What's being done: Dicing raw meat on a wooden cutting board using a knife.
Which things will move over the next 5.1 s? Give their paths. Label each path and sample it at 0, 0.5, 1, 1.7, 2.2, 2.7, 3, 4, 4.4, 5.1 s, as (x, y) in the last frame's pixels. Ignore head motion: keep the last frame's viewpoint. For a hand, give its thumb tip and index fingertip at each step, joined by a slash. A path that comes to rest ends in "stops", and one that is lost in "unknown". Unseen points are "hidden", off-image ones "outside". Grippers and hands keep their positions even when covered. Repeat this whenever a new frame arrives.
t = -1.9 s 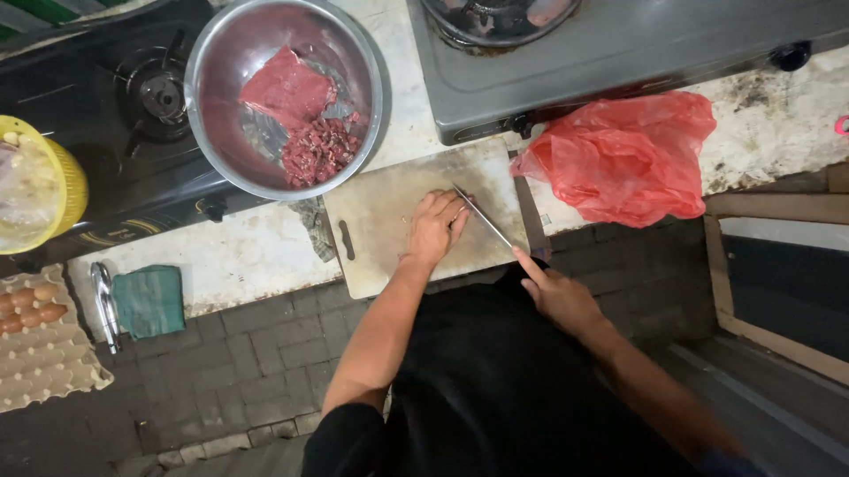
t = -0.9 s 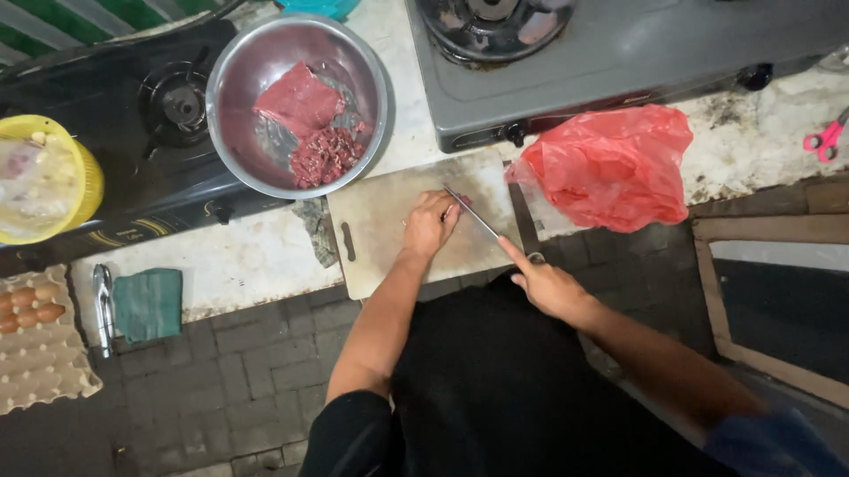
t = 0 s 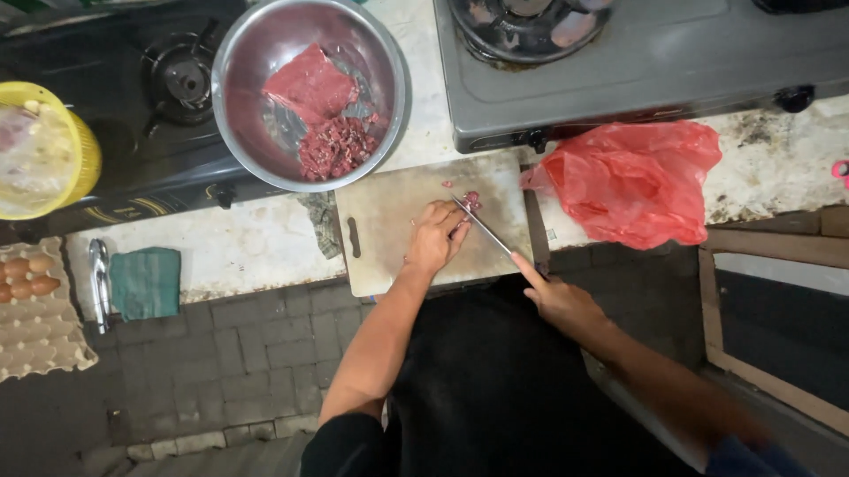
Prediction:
kitchen knife with brown handle: (499, 241) (462, 205) (496, 242) (492, 244) (471, 227) (456, 217) (487, 248) (480, 248) (480, 248) (460, 227)
small portion of raw meat: (467, 207) (469, 204) (470, 213) (466, 211) (461, 205) (463, 211) (463, 212) (455, 219) (456, 211) (458, 210)
left hand: (469, 225)/(468, 214) (467, 217)/(466, 212) (467, 231)/(462, 216) (459, 225)/(457, 222) (453, 214)/(452, 208) (459, 225)/(455, 219) (458, 224)/(454, 219) (447, 247)/(443, 232) (453, 233)/(449, 226) (450, 230)/(446, 225)
right hand: (528, 291)/(515, 254) (484, 255)/(471, 215) (518, 280)/(510, 243) (519, 290)/(509, 253) (496, 276)/(482, 233) (481, 266)/(467, 227) (510, 292)/(496, 255) (507, 291)/(496, 256) (508, 293)/(496, 255) (487, 268)/(468, 232)

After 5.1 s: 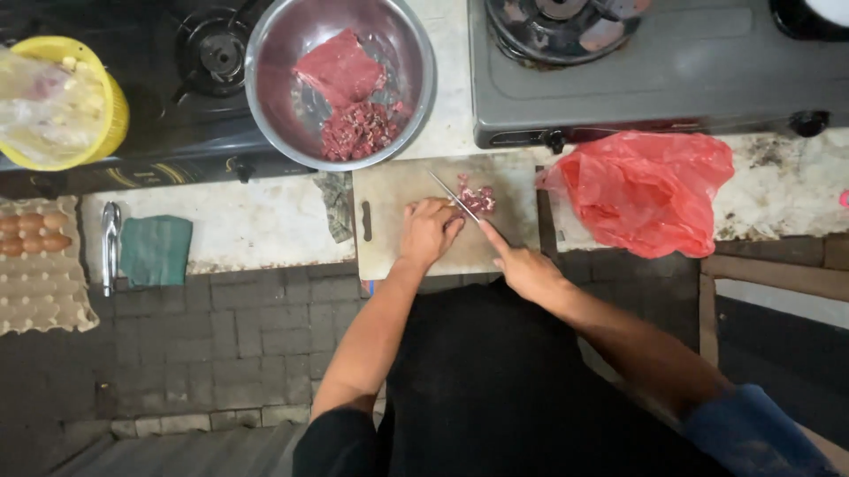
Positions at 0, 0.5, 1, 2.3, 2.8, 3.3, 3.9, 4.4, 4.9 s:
kitchen knife with brown handle: (474, 217) (501, 234) (499, 231) (481, 236) (455, 207) (474, 236) (481, 238) (466, 226) (466, 224)
small portion of raw meat: (472, 201) (464, 214) (459, 217) (466, 202) (466, 205) (470, 205) (466, 197) (465, 196) (469, 204)
left hand: (462, 220)/(459, 215) (452, 214)/(456, 211) (440, 219)/(448, 213) (459, 219)/(454, 211) (457, 224)/(453, 212) (455, 231)/(450, 221) (452, 219)/(448, 212) (452, 216)/(448, 210) (451, 228)/(447, 217)
right hand: (496, 260)/(481, 222) (517, 274)/(514, 238) (515, 277)/(515, 238) (504, 289)/(495, 247) (477, 255)/(466, 219) (498, 280)/(488, 245) (509, 278)/(497, 241) (491, 275)/(476, 234) (485, 260)/(473, 222)

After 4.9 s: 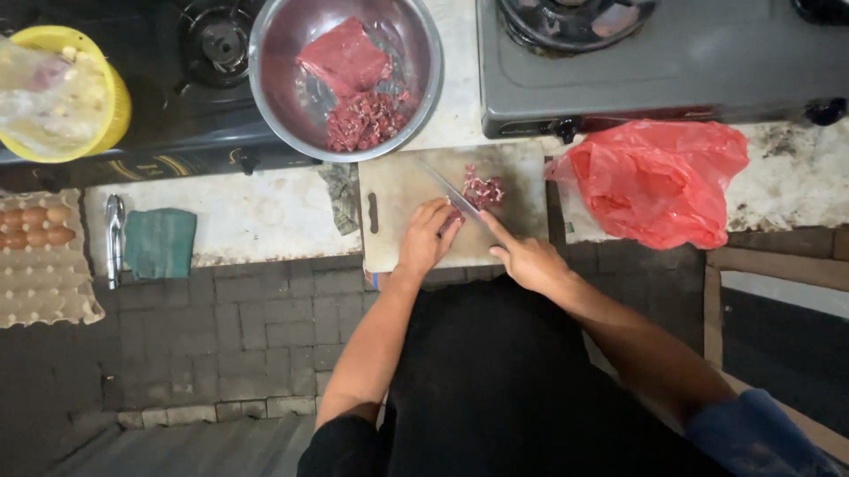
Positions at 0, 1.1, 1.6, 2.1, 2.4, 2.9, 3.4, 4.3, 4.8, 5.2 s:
kitchen knife with brown handle: (475, 215) (453, 209) (470, 223) (479, 246) (467, 236) (445, 220) (484, 243) (482, 241) (462, 225) (467, 240)
left hand: (459, 220)/(455, 208) (450, 214)/(449, 210) (444, 227)/(442, 217) (444, 227)/(443, 222) (442, 221)/(444, 219) (442, 222)/(441, 219) (448, 218)/(447, 218) (447, 218)/(446, 219) (444, 225)/(446, 222) (441, 229)/(439, 226)
right hand: (495, 251)/(483, 213) (480, 259)/(463, 217) (491, 258)/(482, 220) (507, 289)/(495, 250) (492, 284)/(479, 242) (473, 265)/(456, 225) (507, 283)/(499, 242) (511, 288)/(495, 249) (482, 266)/(471, 231) (496, 283)/(481, 247)

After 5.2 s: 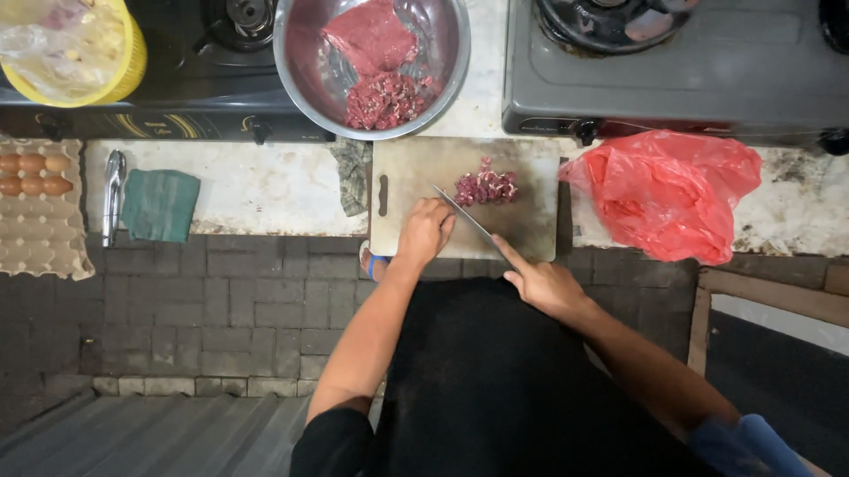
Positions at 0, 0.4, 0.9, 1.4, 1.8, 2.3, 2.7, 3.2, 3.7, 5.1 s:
kitchen knife with brown handle: (483, 229) (494, 239) (453, 204) (482, 236) (486, 241) (460, 217) (471, 232) (474, 236) (487, 232) (499, 216)
left hand: (455, 217)/(453, 214) (455, 214)/(455, 212) (455, 217)/(457, 214) (449, 222)/(449, 219) (449, 218)/(450, 215) (448, 222)/(450, 214) (445, 223)/(444, 222) (443, 219)/(444, 215) (444, 214)/(442, 212) (485, 210)/(475, 170)
right hand: (507, 275)/(496, 237) (528, 285)/(511, 250) (481, 251)/(463, 215) (510, 279)/(494, 243) (515, 288)/(505, 246) (482, 255)/(470, 216) (499, 276)/(483, 237) (501, 282)/(487, 240) (507, 266)/(494, 228) (508, 255)/(510, 228)

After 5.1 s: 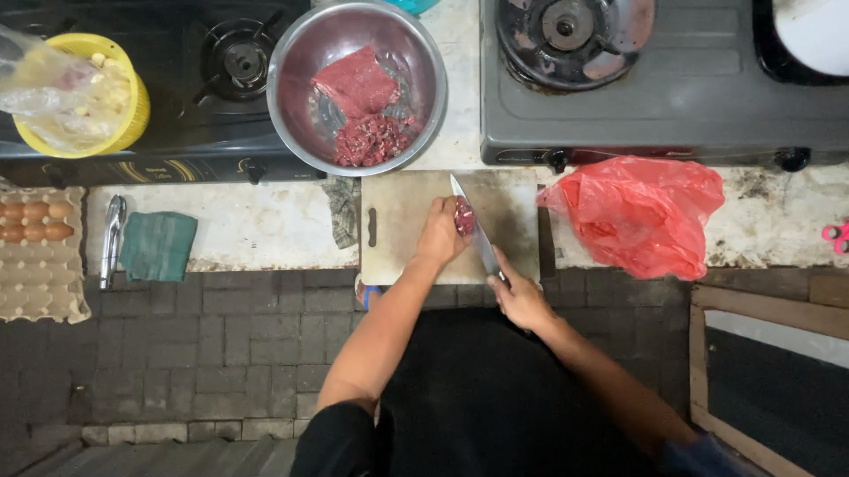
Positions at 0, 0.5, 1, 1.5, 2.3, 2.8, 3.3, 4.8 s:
kitchen knife with brown handle: (482, 241) (438, 207) (487, 246) (529, 280) (491, 273) (483, 267) (485, 269) (542, 282)
red plastic bag: (634, 213) (634, 213) (634, 213) (634, 213) (634, 213) (634, 213) (634, 213) (671, 215)
small portion of raw meat: (463, 216) (404, 175) (393, 135) (386, 136) (376, 139) stops
left hand: (469, 237)/(458, 200) (429, 196)/(403, 156) (395, 130)/(385, 126) (405, 157)/(405, 153) (430, 222)/(435, 219) (435, 220)/(437, 211) (431, 209)/(432, 205) (657, 183)/(696, 163)
right hand: (493, 278)/(493, 252) (452, 259)/(453, 217) (504, 294)/(505, 255) (546, 318)/(543, 293) (516, 300)/(506, 279) (503, 291)/(494, 270) (509, 295)/(500, 273) (540, 302)/(540, 271)

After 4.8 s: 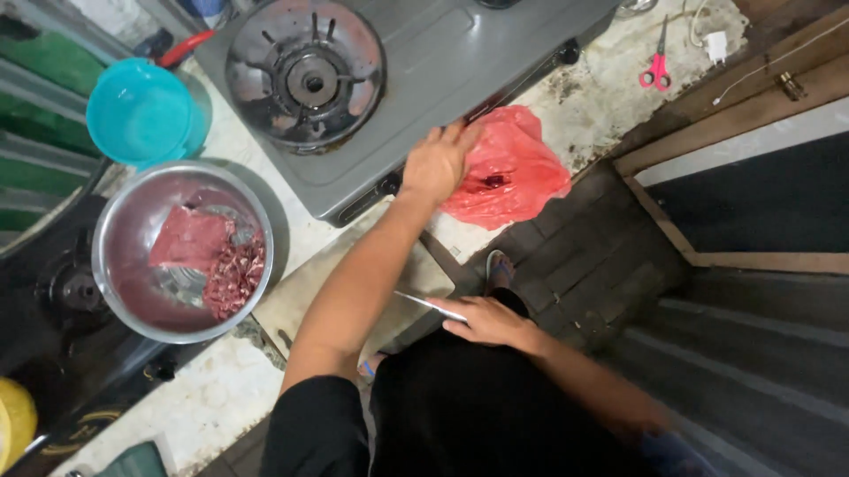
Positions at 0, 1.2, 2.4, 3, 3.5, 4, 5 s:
kitchen knife with brown handle: (435, 307) (438, 302) (355, 336) (332, 363) (332, 363) (332, 363) (337, 265)
red plastic bag: (504, 170) (473, 184) outside (436, 379) (469, 288) hidden hidden
left hand: (466, 162)/(480, 128) (454, 233)/(472, 194) outside (452, 409)/(444, 412) (445, 278)/(427, 274) (444, 305)/(423, 304) (183, 263)/(162, 257)
right hand: (446, 325)/(429, 298) (463, 326)/(446, 301) (433, 282)/(408, 281) (522, 241)/(511, 237) (643, 287)/(624, 286) unknown

